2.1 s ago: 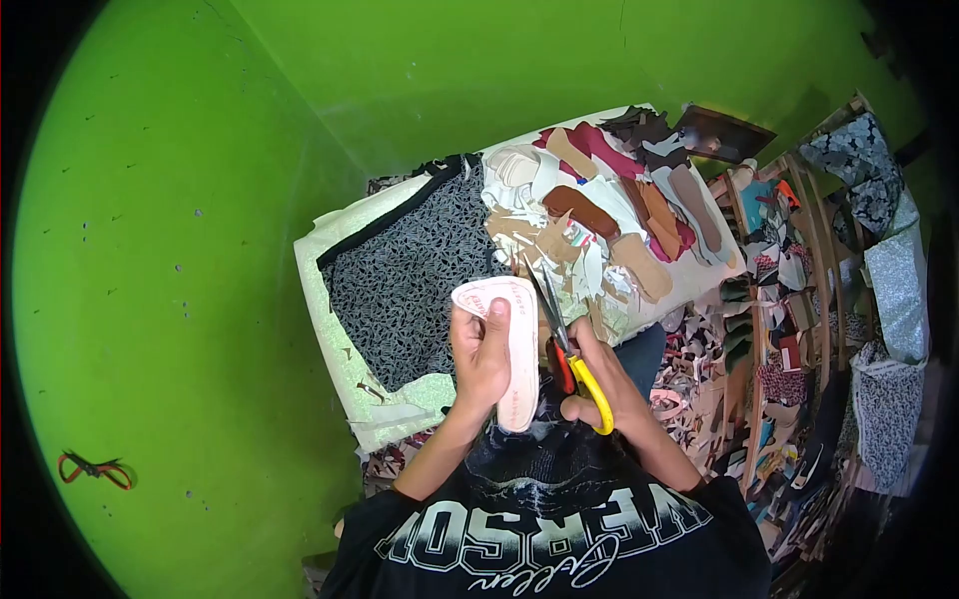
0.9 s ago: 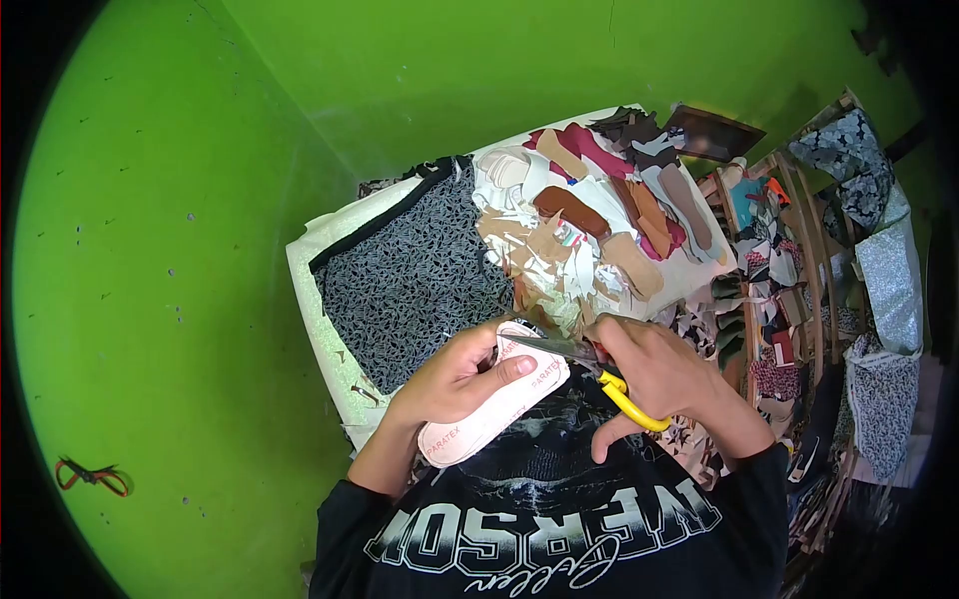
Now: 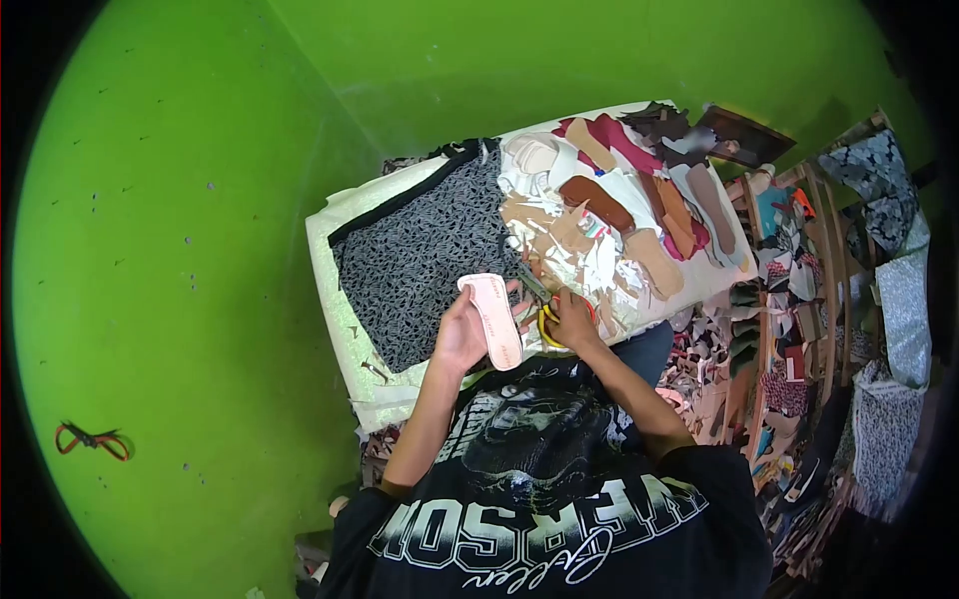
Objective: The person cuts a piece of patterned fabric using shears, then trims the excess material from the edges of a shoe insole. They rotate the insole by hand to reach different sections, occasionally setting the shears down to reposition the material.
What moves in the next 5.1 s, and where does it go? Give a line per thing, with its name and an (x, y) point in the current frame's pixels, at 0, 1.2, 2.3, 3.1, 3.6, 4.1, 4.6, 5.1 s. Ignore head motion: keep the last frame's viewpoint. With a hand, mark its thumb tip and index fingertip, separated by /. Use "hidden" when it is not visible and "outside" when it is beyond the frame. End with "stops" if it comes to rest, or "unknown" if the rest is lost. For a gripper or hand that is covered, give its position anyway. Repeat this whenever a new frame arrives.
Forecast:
pale pink insole template: (494, 317) (500, 311) (516, 275) (516, 275) (516, 275) (516, 275) (516, 275) (507, 279)
insole-shaped patterned fabric piece: hidden (493, 336) (522, 309) (654, 255) (607, 200) stops
left hand: (468, 285)/(499, 276) (462, 286)/(491, 270) (485, 293)/(489, 297) (632, 228)/(628, 229) (578, 178)/(571, 175) (555, 269)/(550, 267) (471, 351)/(449, 352) (465, 360)/(457, 356)
right hand: (549, 316)/(560, 294) (511, 318)/(510, 303) (558, 336)/(561, 336) (687, 278)/(688, 279) (646, 217)/(648, 212) (656, 229)/(655, 221) (562, 302)/(566, 293) (511, 306)/(513, 309)

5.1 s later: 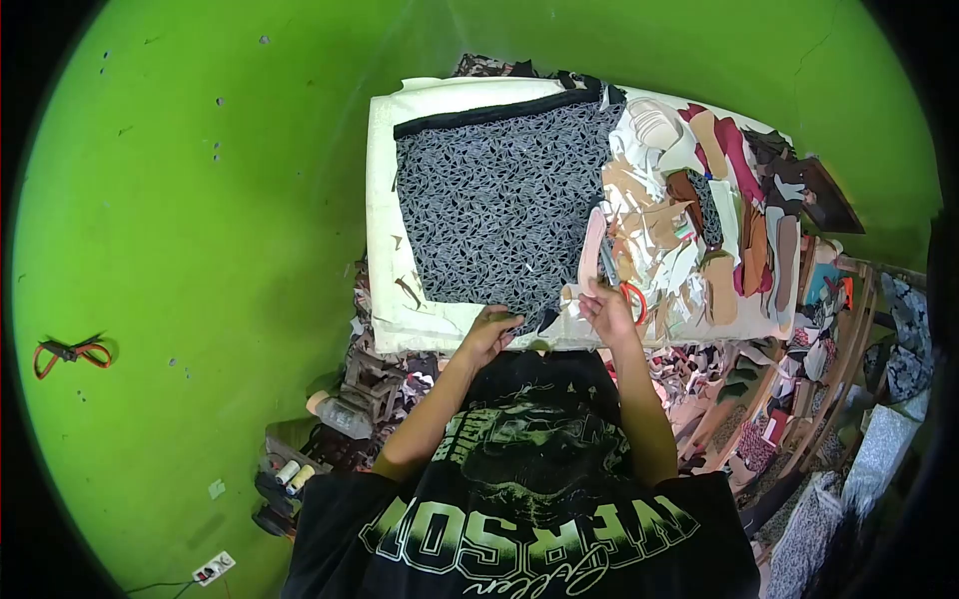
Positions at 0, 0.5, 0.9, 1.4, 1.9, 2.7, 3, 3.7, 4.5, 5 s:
shears with yellow and red handles: (619, 286) (619, 286) (619, 286) (619, 286) (619, 286) (619, 286) (619, 286) (615, 285) (532, 350) (462, 352)
pale pink insole template: (592, 250) (464, 269) (437, 265) (442, 255) (439, 261) (435, 263) (435, 262) (433, 264) stops
left hand: (520, 318)/(508, 307) (422, 307)/(416, 301) (425, 282)/(417, 271) (433, 277)/(423, 271) (434, 286)/(429, 282) (433, 290)/(428, 247) (435, 295)/(428, 242) (436, 297)/(427, 244) (440, 299)/(426, 245) (442, 305)/(425, 251)
right hand: (589, 282)/(586, 283) (480, 296)/(498, 299) (455, 296)/(456, 289) (444, 284)/(454, 272) (449, 286)/(457, 279) (446, 284)/(458, 281) (445, 285)/(457, 282) (608, 311)/(619, 294) (520, 358)/(520, 350) (450, 355)/(453, 360)

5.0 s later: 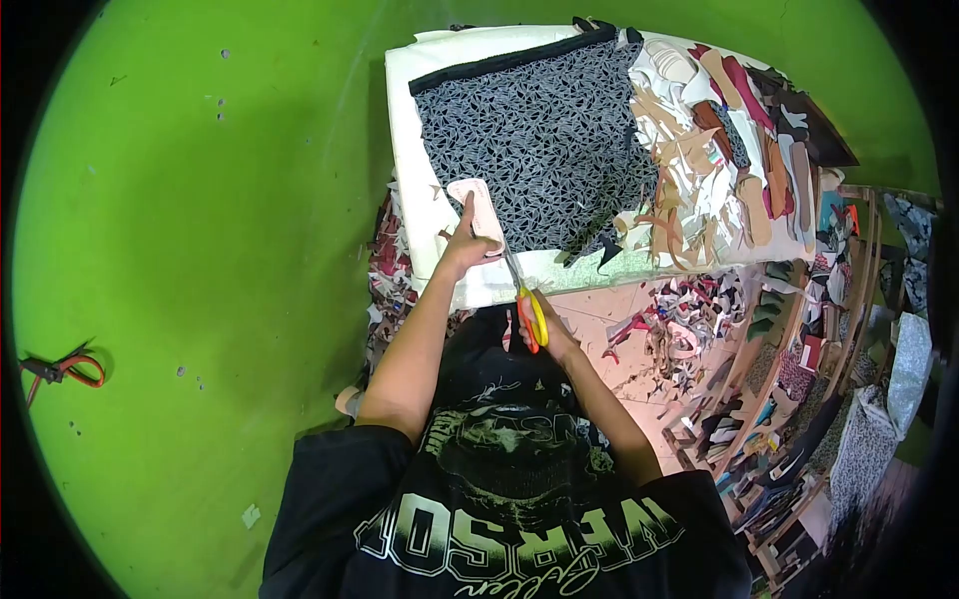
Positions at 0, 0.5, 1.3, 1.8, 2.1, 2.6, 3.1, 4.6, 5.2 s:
shears with yellow and red handles: (524, 299) (535, 294) (546, 275) (542, 265) (537, 263) (536, 262) (530, 256) (519, 246) (520, 236)
pale pink insole template: (481, 214) (485, 221) (490, 226) (484, 224) (485, 228) (486, 234) (484, 236) (483, 239) (476, 246)
left hand: (499, 249)/(470, 195) (503, 247)/(470, 203) (511, 252)/(474, 215) (504, 250)/(470, 213) (507, 253)/(471, 220) (506, 255)/(472, 223) (505, 258)/(469, 229) (503, 263)/(468, 228) (499, 277)/(462, 232)
right hand: (525, 297)/(520, 308) (532, 280)/(531, 299) (541, 253)/(539, 280) (544, 239)/(531, 278) (537, 234)/(524, 272) (532, 232)/(527, 266) (527, 225)/(521, 258) (509, 217)/(501, 248) (512, 206)/(509, 244)

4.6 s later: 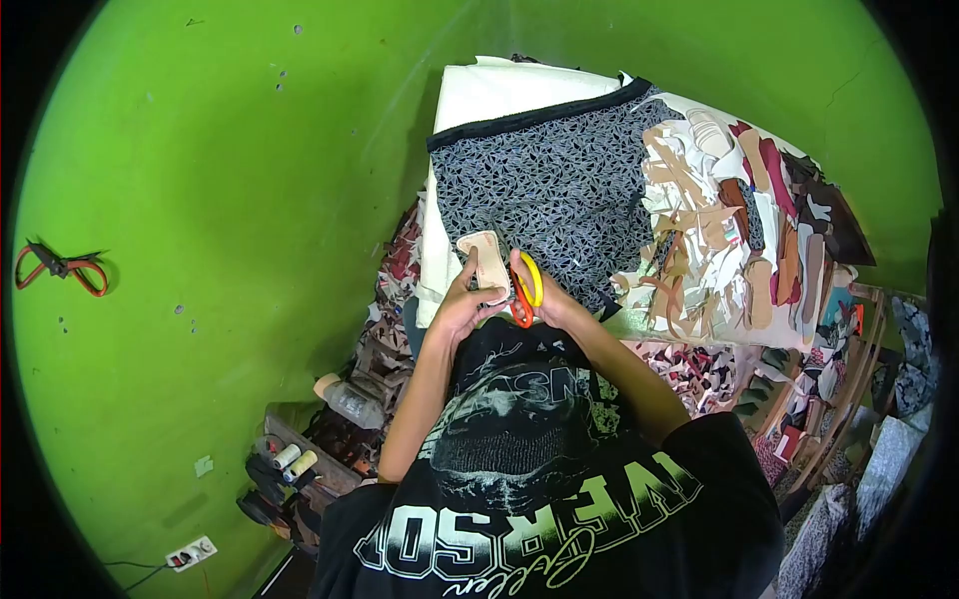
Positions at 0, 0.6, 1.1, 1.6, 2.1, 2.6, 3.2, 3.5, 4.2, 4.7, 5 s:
shears with yellow and red handles: (521, 282) (524, 272) (537, 254) (527, 232) (506, 222) (492, 216) (498, 197) (529, 194) (512, 299) (501, 354) (502, 349)
pale pink insole template: (489, 267) (481, 271) (471, 280) (465, 283) (460, 288) (445, 291) (455, 276) (483, 281) (364, 294) (370, 311) (370, 313)
patterned fabric piece: hidden hidden hidden hidden hidden (432, 292) (433, 286) (453, 283) (344, 324) (361, 349) (364, 352)
left hand: (502, 293)/(478, 253) (495, 306)/(472, 255) (475, 314)/(467, 268) (470, 321)/(460, 270) (467, 331)/(456, 275) (446, 340)/(443, 275) (468, 324)/(404, 253) (490, 319)/(465, 260) (420, 305)/(399, 279) (426, 298)/(381, 272) (424, 298)/(378, 274)
right hand: (516, 252)/(503, 279) (522, 243)/(512, 277) (529, 237)/(528, 267) (519, 231)/(520, 250) (504, 227)/(511, 237) (493, 221)/(494, 235) (462, 233)/(478, 199) (479, 234)/(501, 190) (497, 329)/(494, 296) (494, 403)/(493, 334) (520, 383)/(490, 341)

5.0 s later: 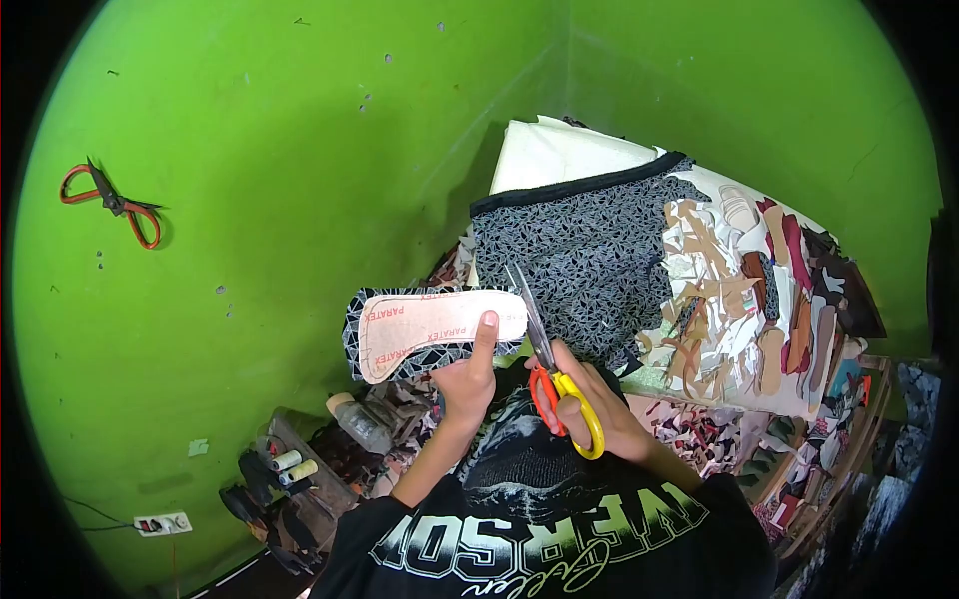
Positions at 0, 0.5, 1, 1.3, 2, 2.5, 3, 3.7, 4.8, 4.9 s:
shears with yellow and red handles: (550, 373) (567, 381) (570, 380) (573, 380) (571, 381) (576, 383) (569, 374) (562, 352) (588, 335) (589, 346)
pale pink insole template: (439, 325) (430, 308) (446, 304) (445, 303) (449, 306) (458, 303) (475, 305) (492, 305) (489, 323) (486, 325)
patterned fabric piece: (427, 358) (413, 339) (427, 332) (427, 330) (429, 332) (434, 323) (448, 322) (465, 319) (459, 337) (453, 336)
left hand: (491, 319)/(452, 293) (485, 320)/(471, 301) (497, 328)/(485, 306) (495, 327)/(484, 303) (499, 332)/(490, 309) (500, 339)/(491, 303) (511, 350)/(504, 308) (522, 346)/(511, 298) (496, 317)/(476, 296) (492, 317)/(469, 294)
right hand: (563, 404)/(539, 366) (559, 422)/(558, 372) (575, 418)/(562, 379) (575, 418)/(560, 381) (560, 430)/(571, 380) (557, 435)/(576, 378) (565, 414)/(560, 373) (544, 394)/(559, 353) (538, 367)/(561, 328) (550, 389)/(569, 342)

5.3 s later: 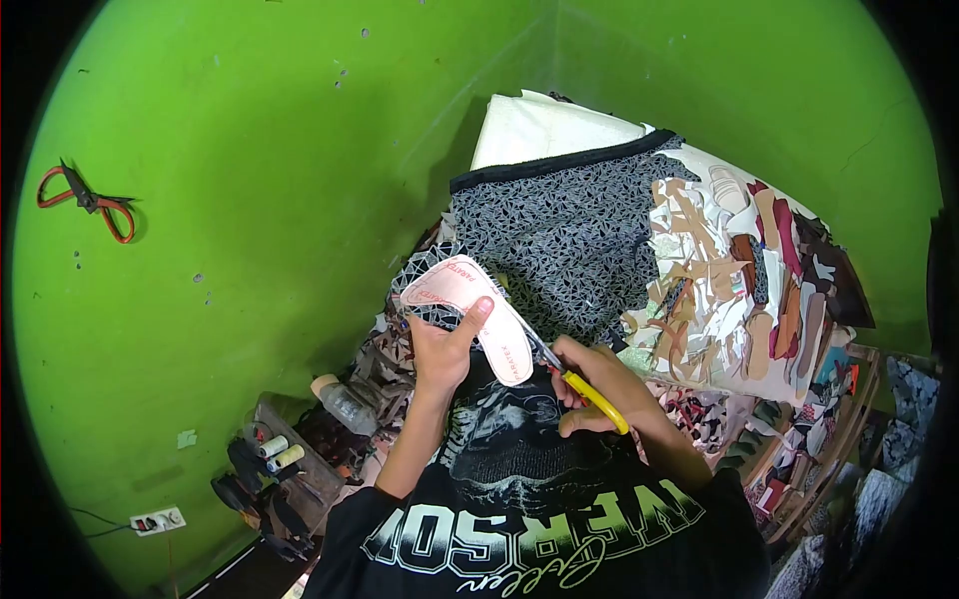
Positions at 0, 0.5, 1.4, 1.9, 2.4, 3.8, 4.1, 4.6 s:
shears with yellow and red handles: (560, 370) (552, 363) (561, 349) (591, 330) (578, 351) (590, 358) (592, 356) (566, 325)
pale pink insole template: (478, 308) (481, 310) (498, 332) (497, 346) (501, 356) (494, 380) (492, 389) (515, 325)
patterned fabric piece: (441, 314) (444, 314) (469, 318) (467, 321) (475, 322) (486, 336) (489, 344) (475, 305)
left hand: (487, 304)/(468, 276) (492, 304)/(476, 278) (512, 329)/(500, 289) (510, 348)/(511, 301) (516, 363)/(522, 314) (504, 392)/(525, 347) (500, 402)/(524, 366) (523, 313)/(518, 284)
right hand: (549, 435)/(559, 371) (532, 399)/(558, 355) (532, 404)/(568, 338) (560, 393)/(587, 328) (558, 423)/(584, 340) (584, 428)/(598, 351) (591, 419)/(598, 349) (522, 365)/(535, 313)

